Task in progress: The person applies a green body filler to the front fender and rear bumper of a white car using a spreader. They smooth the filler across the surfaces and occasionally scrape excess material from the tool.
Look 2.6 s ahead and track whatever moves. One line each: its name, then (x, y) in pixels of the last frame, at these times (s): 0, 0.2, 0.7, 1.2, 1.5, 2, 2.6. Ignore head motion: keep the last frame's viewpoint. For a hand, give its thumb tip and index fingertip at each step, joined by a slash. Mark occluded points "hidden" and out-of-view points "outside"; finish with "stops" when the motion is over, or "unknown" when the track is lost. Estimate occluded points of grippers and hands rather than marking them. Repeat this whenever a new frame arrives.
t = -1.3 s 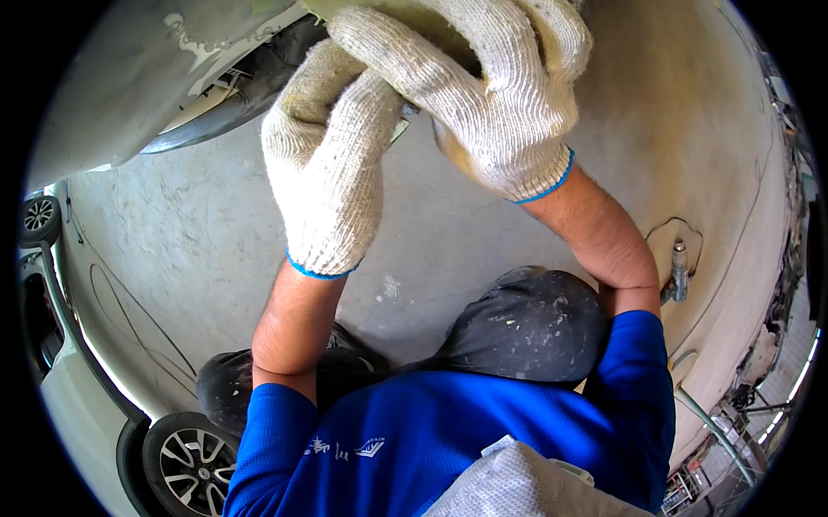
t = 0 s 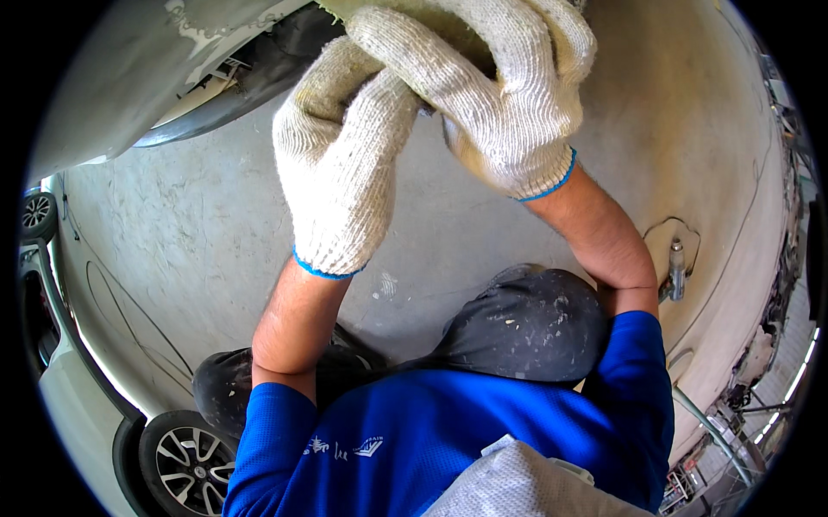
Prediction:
wide filler-coated spreader: hidden hidden hidden hidden (463, 31) (486, 89) (411, 84)
small putty knife: (424, 109) (417, 101) (435, 98) (453, 95) (431, 101) (402, 110) (378, 119)
left hand: (396, 91)/(404, 50) (381, 86)/(388, 37) (397, 108)/(395, 56) (435, 61)/(440, 40) (461, 137)/(456, 84) (406, 93)/(413, 116) (380, 123)/(396, 156)

